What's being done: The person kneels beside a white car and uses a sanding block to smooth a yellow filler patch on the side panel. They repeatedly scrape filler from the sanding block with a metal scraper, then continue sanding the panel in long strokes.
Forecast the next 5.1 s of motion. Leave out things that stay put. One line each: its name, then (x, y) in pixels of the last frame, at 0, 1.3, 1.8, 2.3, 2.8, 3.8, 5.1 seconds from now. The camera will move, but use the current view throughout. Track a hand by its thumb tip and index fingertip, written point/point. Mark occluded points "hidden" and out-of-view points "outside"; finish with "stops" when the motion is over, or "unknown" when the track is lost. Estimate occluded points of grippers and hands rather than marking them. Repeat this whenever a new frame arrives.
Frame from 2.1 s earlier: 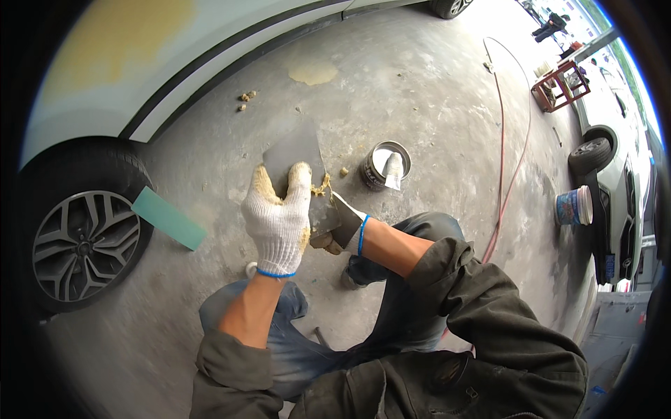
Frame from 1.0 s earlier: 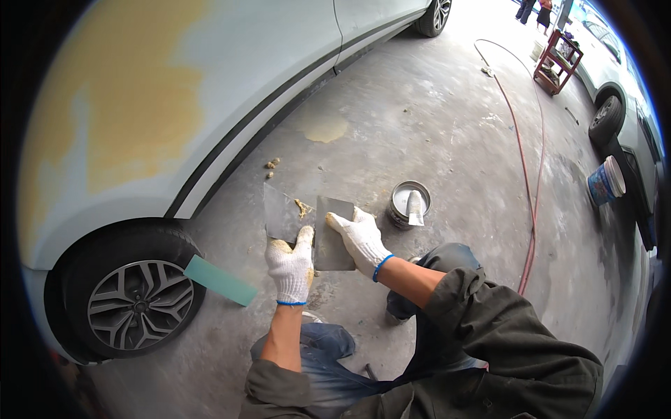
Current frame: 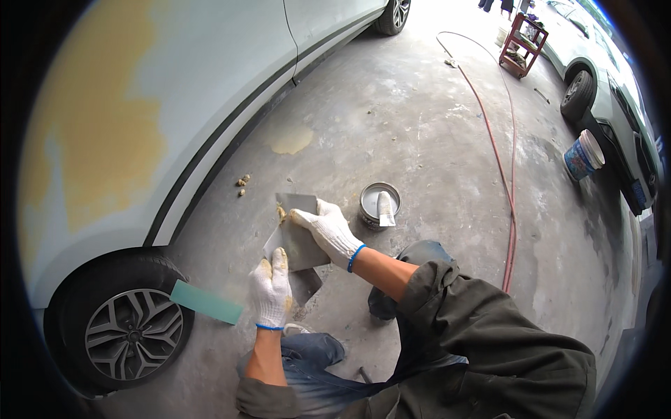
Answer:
light grey metal scraper: (292, 268) (263, 261) (258, 250) (253, 238) (248, 226) (247, 242) (297, 291)
dark grey metal scraper: (302, 230) (289, 229) hidden hidden hidden (280, 228) (281, 237)
left hand: (277, 251)/(281, 267) (242, 244)/(252, 251) (241, 240)/(248, 232) (268, 258)/(261, 241) (262, 242)/(263, 239) (264, 245)/(250, 233) (283, 269)/(282, 249)
right hand: (296, 210)/(296, 204) (305, 237)/(287, 225) (265, 239)/(263, 232) (266, 214)/(267, 224) (272, 263)/(269, 231) (275, 233)/(276, 233) (282, 251)/(287, 246)

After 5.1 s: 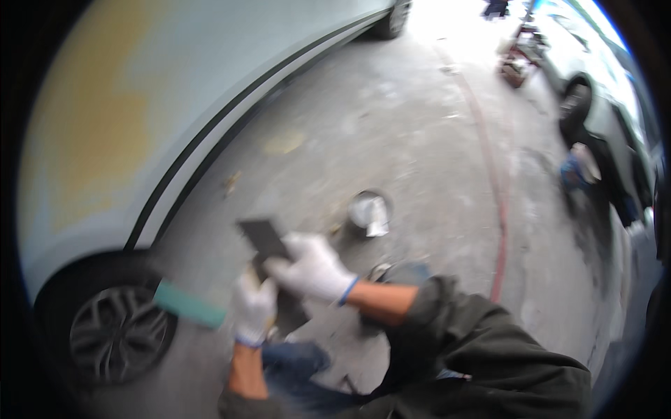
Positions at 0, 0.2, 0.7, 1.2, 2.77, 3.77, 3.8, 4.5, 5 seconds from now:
light grey metal scraper: (285, 302) (288, 309) (253, 276) (234, 258) (262, 280) (258, 283) (256, 279) (245, 246) (241, 245)
dark grey metal scraper: (269, 246) (265, 249) (267, 226) (271, 247) (277, 237) (267, 254) (273, 248) (275, 226) (274, 236)
left hand: (271, 278)/(270, 258) (272, 278)/(274, 261) (240, 268)/(240, 248) (253, 261)/(241, 255) (277, 303)/(273, 278) (281, 301)/(284, 287) (277, 299)/(281, 285) (245, 259)/(243, 253) (256, 249)/(251, 242)
right hand: (270, 261)/(275, 255) (270, 267)/(270, 257) (261, 231)/(262, 230) (267, 255)/(270, 253) (273, 240)/(274, 234) (270, 278)/(273, 266) (271, 266)/(275, 257) (269, 233)/(273, 223) (267, 240)/(273, 226)

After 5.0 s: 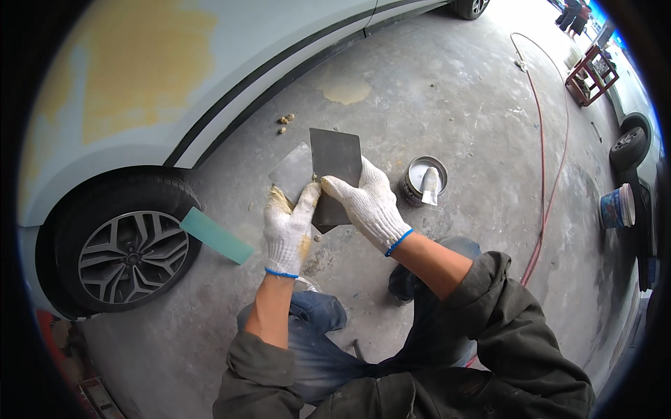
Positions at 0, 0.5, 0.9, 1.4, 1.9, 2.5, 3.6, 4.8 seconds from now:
light grey metal scraper: (298, 178) (315, 203) (326, 261) (298, 189) (331, 227) (327, 217) (294, 187) hidden
dark grey metal scraper: (337, 176) (344, 186) (323, 194) (341, 186) (351, 177) (356, 168) (327, 190) hidden
left hand: (314, 185)/(308, 178) (328, 213)/(323, 204) (327, 222)/(331, 215) (309, 188)/(297, 181) (334, 206)/(326, 196) (328, 199)/(318, 187) (294, 198)/(300, 188) (256, 183)/(252, 173)
right hand: (330, 177)/(336, 165) (337, 191)/(339, 186) (328, 204)/(329, 193) (330, 188)/(333, 186) (344, 179)/(344, 177) (345, 175)/(345, 174) (325, 197)/(328, 185) (311, 208)/(314, 196)

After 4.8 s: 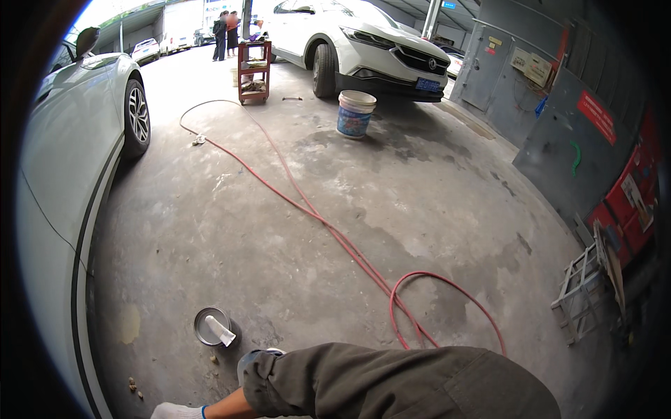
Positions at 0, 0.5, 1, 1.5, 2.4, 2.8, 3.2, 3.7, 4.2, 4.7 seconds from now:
dark grey metal scraper: hidden outside (166, 415) (172, 412) outside outside outside (172, 414) (167, 409) (165, 408)
right hand: outside outside outside/(166, 417) (169, 418)/(172, 415) outside outside outside outside (162, 415)/(164, 414) (167, 416)/(170, 415)

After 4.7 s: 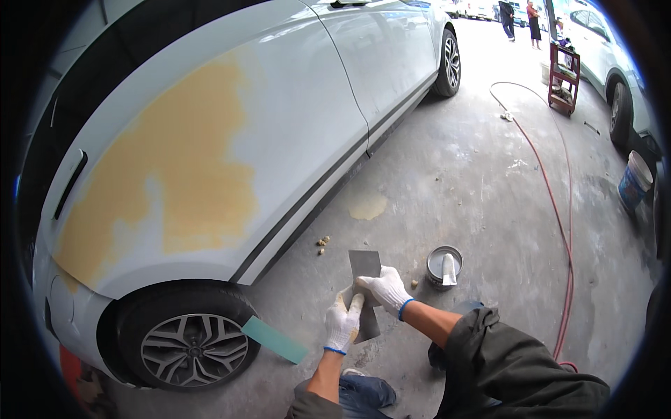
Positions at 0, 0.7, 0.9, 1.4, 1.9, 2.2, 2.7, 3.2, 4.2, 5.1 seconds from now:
light grey metal scraper: (363, 314) (365, 313) (355, 302) (333, 299) (311, 298) (322, 299) (380, 304) (310, 301) (303, 298) (356, 320)
dark grey metal scraper: (366, 277) (368, 259) (385, 240) (354, 288) (367, 304) (371, 308) (349, 310) (362, 305) (355, 294) (366, 297)
left hand: (358, 297)/(353, 290) (360, 294)/(359, 287) (345, 287)/(347, 287) (320, 284)/(325, 284) (293, 285)/(297, 285) (306, 283)/(310, 285) (376, 291)/(371, 294) (290, 287)/(295, 287) (280, 291)/(286, 290) (355, 307)/(353, 300)
right hand: (360, 282)/(361, 283) (363, 262)/(367, 261) (377, 243)/(379, 240) (351, 300)/(353, 293) (360, 289)/(352, 310) (354, 313)/(348, 343) (365, 335)/(378, 340) (351, 310)/(344, 336) (352, 293)/(355, 295) (364, 289)/(363, 286)

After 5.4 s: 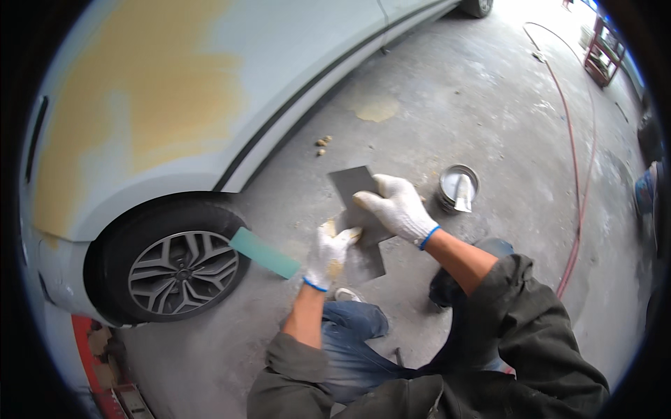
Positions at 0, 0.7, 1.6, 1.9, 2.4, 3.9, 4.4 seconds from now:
light grey metal scraper: (360, 257) (314, 227) (317, 230) (321, 229) (348, 247) (289, 247) (289, 241)
dark grey metal scraper: (361, 204) (336, 205) (353, 191) (343, 197) (325, 206) (323, 68) (292, 47)
left hand: (356, 225)/(359, 218) (285, 204)/(293, 203) (292, 206)/(305, 205) (293, 205)/(302, 205) (332, 221)/(339, 213) (257, 236)/(269, 233) (259, 227)/(271, 225)
right hand: (366, 189)/(367, 186) (348, 227)/(346, 214) (360, 215)/(353, 200) (369, 212)/(356, 197) (341, 207)/(340, 216) (334, 56)/(333, 61) (300, 37)/(314, 44)

